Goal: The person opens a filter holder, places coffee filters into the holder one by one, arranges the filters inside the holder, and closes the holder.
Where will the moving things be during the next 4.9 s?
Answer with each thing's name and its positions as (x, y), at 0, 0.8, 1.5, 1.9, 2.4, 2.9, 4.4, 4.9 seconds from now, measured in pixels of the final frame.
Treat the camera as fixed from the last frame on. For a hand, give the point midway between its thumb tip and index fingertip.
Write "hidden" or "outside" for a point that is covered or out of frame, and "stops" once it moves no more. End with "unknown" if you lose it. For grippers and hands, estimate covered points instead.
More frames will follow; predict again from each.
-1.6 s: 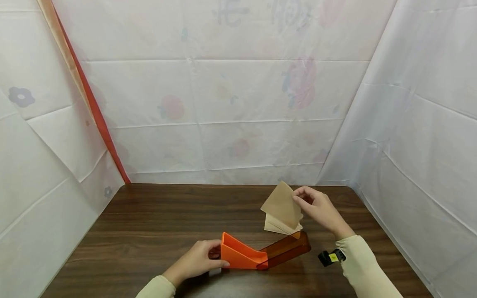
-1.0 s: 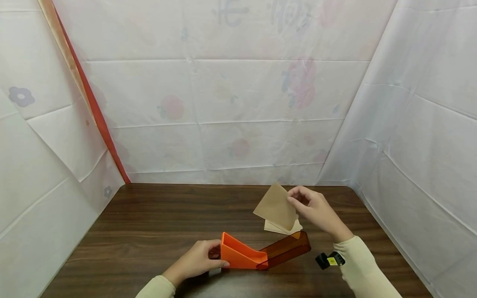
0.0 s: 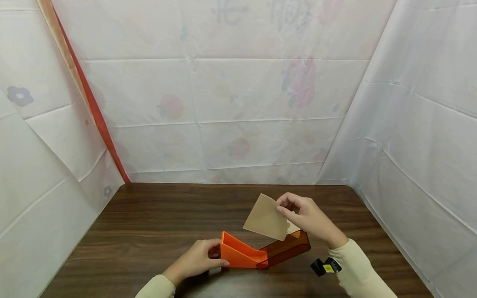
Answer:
brown paper coffee filter: (266, 219) (258, 229) (253, 234) (251, 238) (247, 242) (244, 243) (239, 246) (239, 247)
right hand: (270, 210) (260, 222) (254, 227) (249, 231) (244, 235) (242, 237) (235, 247) (235, 246)

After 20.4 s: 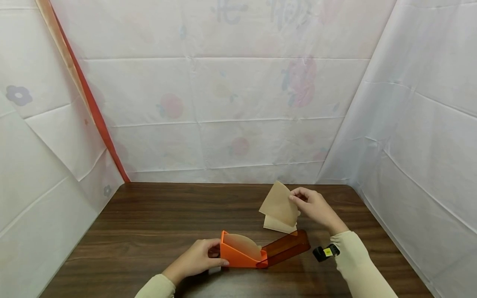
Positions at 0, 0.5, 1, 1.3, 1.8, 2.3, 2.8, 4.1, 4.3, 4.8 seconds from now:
brown paper coffee filter: (279, 204) (277, 204) (274, 206) (272, 207) (268, 212) (264, 218) (258, 225) (250, 238) (249, 239) (246, 242)
right hand: (283, 198) (281, 197) (278, 199) (277, 200) (273, 205) (268, 210) (261, 218) (248, 233) (247, 234) (245, 237)

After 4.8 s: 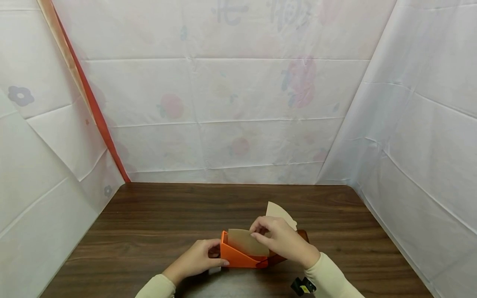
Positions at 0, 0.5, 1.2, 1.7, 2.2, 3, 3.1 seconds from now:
right hand: (245, 237) (241, 242) stops

